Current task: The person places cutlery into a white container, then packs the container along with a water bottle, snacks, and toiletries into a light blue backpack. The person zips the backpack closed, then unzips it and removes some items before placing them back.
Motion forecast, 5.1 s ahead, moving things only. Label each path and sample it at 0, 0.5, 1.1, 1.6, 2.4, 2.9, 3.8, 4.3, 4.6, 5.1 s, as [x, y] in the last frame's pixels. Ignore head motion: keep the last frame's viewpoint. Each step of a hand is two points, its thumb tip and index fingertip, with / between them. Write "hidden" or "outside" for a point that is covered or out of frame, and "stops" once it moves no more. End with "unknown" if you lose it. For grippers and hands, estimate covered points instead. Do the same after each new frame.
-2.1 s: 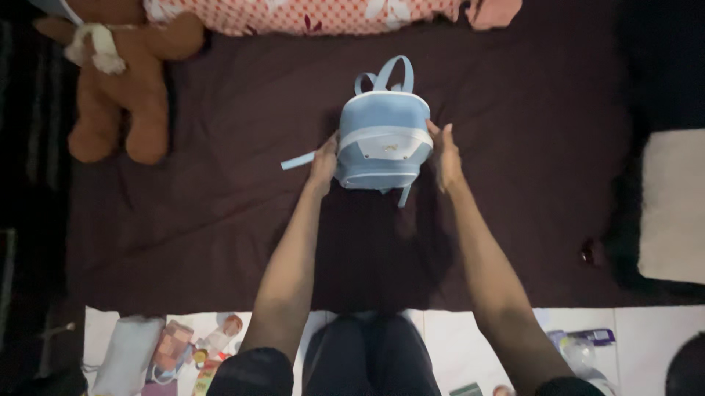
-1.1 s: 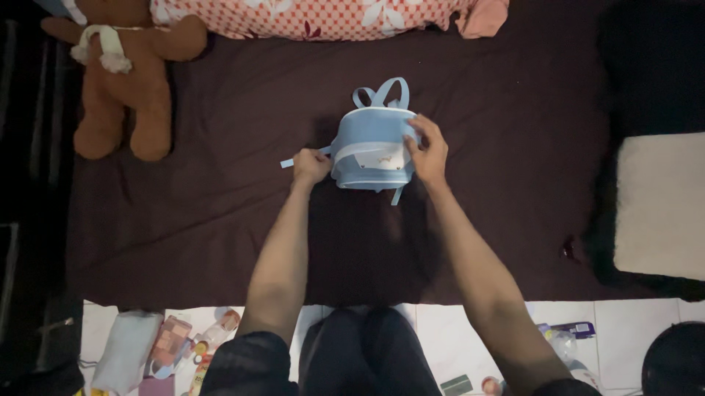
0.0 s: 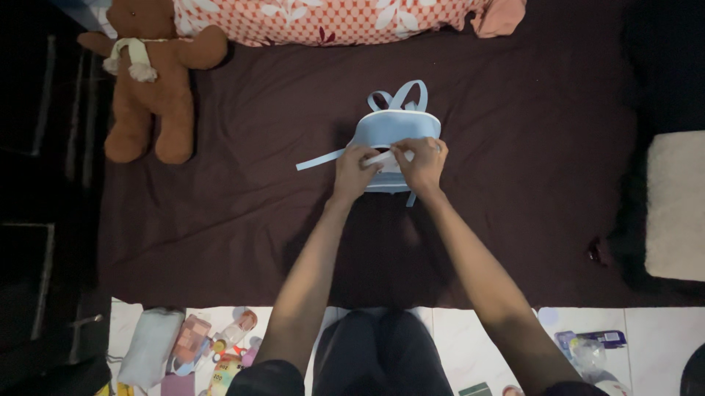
light blue backpack: [395, 151] [395, 148] [393, 144] [378, 150] [363, 155] [354, 157] [363, 150] [370, 148] [370, 144] [369, 160]
white shampoo bottle: hidden [385, 153] [385, 153] [363, 153] [530, 79] [482, 179] [488, 168] stops
orange Deka snack pouch: hidden hidden hidden hidden [356, 151] [356, 151] [356, 151] [364, 147] [363, 141] [375, 116]
left hand: [381, 164]/[376, 152] [373, 181]/[376, 172] [372, 190]/[374, 172] [346, 186]/[352, 174] [328, 184]/[333, 186] [310, 181]/[308, 157] [327, 177]/[322, 148] [344, 178]/[339, 140] [357, 171]/[341, 119] [370, 164]/[351, 122]
right hand: [392, 148]/[395, 146] [444, 156]/[448, 159] [408, 148]/[413, 143] [364, 157]/[368, 145] [578, 63]/[567, 49] [484, 167]/[501, 156] [426, 133]/[432, 122] [385, 126]/[395, 128] [384, 150]/[385, 142] [423, 99]/[417, 89]

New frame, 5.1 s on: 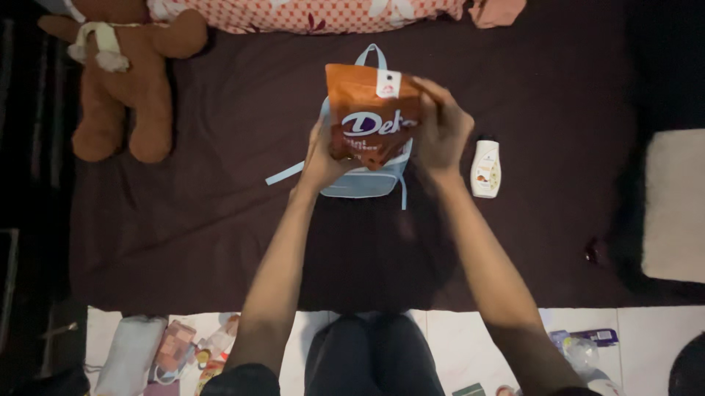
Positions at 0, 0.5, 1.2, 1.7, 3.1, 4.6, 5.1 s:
light blue backpack: [362, 160] [363, 160] [363, 160] [363, 160] [360, 141] [363, 144] [366, 147]
orange Deka snack pouch: [372, 116] [391, 97] [360, 73] [372, 76] [448, 161] stops
small yellow snack packet: hidden hidden hidden hidden [337, 152] [448, 213] [448, 213]
left hand: [363, 163]/[344, 118] [346, 150]/[346, 128] [350, 130]/[352, 127] [355, 131]/[356, 129] [349, 172]/[329, 119] [356, 179]/[335, 121] [358, 190]/[338, 132]
right hand: [423, 96]/[416, 85] [445, 77]/[438, 65] [378, 128]/[378, 112] [395, 126]/[397, 121] [345, 152]/[348, 146] [383, 138]/[376, 134] [358, 155]/[366, 154]

